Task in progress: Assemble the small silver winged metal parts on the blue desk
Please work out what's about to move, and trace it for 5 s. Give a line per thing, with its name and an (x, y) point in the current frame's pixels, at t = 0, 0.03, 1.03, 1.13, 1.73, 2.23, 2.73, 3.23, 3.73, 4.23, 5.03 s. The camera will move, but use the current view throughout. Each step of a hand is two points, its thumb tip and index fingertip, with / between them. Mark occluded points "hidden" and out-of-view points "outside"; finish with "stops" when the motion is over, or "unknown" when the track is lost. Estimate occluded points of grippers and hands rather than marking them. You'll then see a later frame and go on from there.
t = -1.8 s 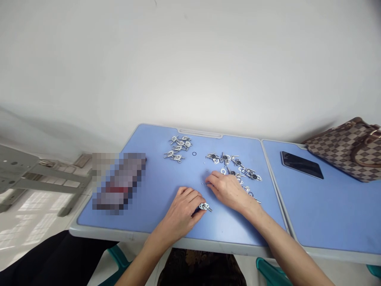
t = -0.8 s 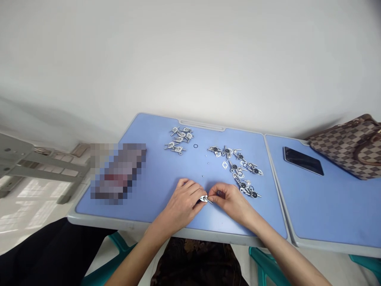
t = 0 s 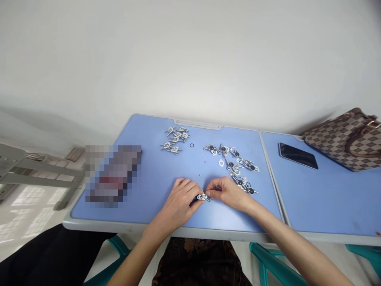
thin hex key: hidden hidden (225, 185) (218, 183) (208, 187) hidden hidden hidden hidden hidden hidden
right hand: (207, 193)/(207, 198) (208, 192)/(207, 196) (221, 171)/(218, 180) (219, 173)/(215, 181) (212, 182)/(207, 187) (208, 192)/(208, 190) (209, 191)/(199, 186) (216, 193)/(199, 191) (208, 195)/(205, 193) (206, 195)/(204, 188) (212, 194)/(204, 189)

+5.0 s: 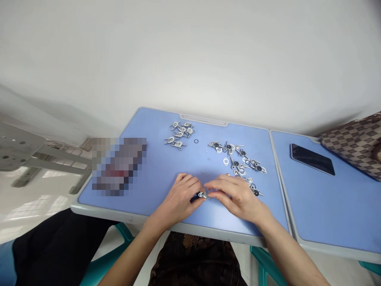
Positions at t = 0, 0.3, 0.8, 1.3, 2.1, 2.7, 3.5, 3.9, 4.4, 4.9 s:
silver winged assembly with top plate: (202, 195) (202, 194) (201, 195) (201, 195) (198, 192) (199, 187) (203, 183) stops
thin hex key: hidden hidden hidden hidden hidden hidden hidden hidden (220, 183) (210, 182)
left hand: (205, 195)/(203, 195) (205, 194)/(203, 195) (205, 195)/(201, 197) (205, 194)/(201, 196) (189, 195)/(205, 190) (201, 188)/(195, 189) (205, 185)/(205, 184) (204, 186)/(204, 185) stops
right hand: (213, 193)/(205, 187) (211, 193)/(200, 186) (208, 192)/(209, 191) (208, 197)/(210, 194) (205, 173)/(200, 172) (208, 171)/(206, 171) (208, 180)/(207, 184) (206, 179)/(208, 183) (215, 172)/(211, 171) (214, 175)/(210, 179)

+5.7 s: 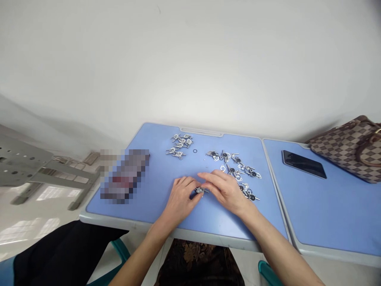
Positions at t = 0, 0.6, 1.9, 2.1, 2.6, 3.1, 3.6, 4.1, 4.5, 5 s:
right hand: (206, 185)/(198, 176) (207, 181)/(198, 173) (205, 186)/(205, 184) (204, 186)/(200, 179) (205, 184)/(207, 184) (206, 182)/(205, 183) (208, 181)/(202, 170) (214, 179)/(208, 180) (213, 179)/(209, 182) (209, 183)/(207, 184)

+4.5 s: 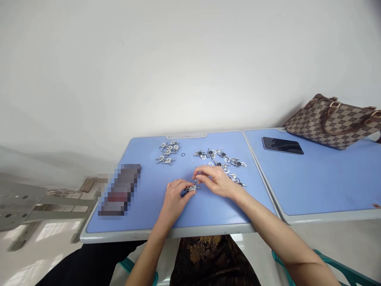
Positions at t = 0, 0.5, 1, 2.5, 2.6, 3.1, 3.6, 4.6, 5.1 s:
right hand: (197, 176)/(194, 180) (194, 181)/(194, 182) (190, 178)/(191, 175) (195, 180)/(195, 180) (195, 182)/(195, 183) (191, 187)/(189, 188) (188, 190)/(184, 191) (186, 186)/(180, 185) (191, 180)/(191, 181)

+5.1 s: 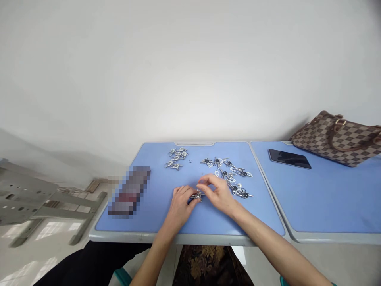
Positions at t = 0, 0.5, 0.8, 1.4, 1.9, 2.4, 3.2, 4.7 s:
silver winged assembly with top plate: (197, 195) (197, 195) (197, 196) (196, 197) (196, 196) (196, 198) (190, 191) hidden
thin hex key: hidden hidden hidden hidden hidden hidden (225, 163) (244, 158)
left hand: (199, 197)/(199, 197) (199, 198)/(200, 196) (199, 198)/(200, 197) (199, 198)/(199, 197) (197, 198)/(198, 198) (198, 198)/(197, 198) (190, 193)/(192, 192) (229, 190)/(238, 187)
right hand: (199, 185)/(200, 185) (204, 183)/(202, 185) (201, 185)/(199, 185) (200, 189)/(190, 183) (198, 186)/(195, 189) (198, 185)/(199, 188) (231, 160)/(231, 163) (257, 149)/(253, 152)

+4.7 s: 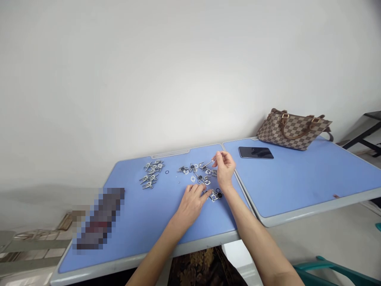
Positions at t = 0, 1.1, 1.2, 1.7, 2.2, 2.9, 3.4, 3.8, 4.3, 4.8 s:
winged part with black center: (206, 191) (174, 203) (174, 202) (170, 214) (171, 210) stops
winged part with black center: (219, 195) (219, 195) (219, 195) (219, 195) (219, 195) (211, 189) (192, 197) (187, 191) stops
small silver plate: hidden hidden hidden hidden hidden hidden hidden hidden (206, 186) (191, 191)
left hand: (204, 195)/(212, 190) (170, 209)/(177, 194) (173, 208)/(178, 195) (168, 211)/(177, 203) (175, 211)/(181, 208) (175, 209)/(180, 205) (175, 209)/(179, 205) (175, 209)/(179, 204) (175, 209)/(178, 202) (173, 211)/(174, 207)
right hand: (218, 152)/(217, 155) (203, 162)/(201, 165) (200, 166)/(199, 168) (197, 173)/(195, 174) (207, 181)/(208, 183) (212, 193)/(211, 190) (193, 200)/(192, 195) (206, 175)/(205, 178) (209, 188)/(211, 190) (197, 189)/(195, 191)

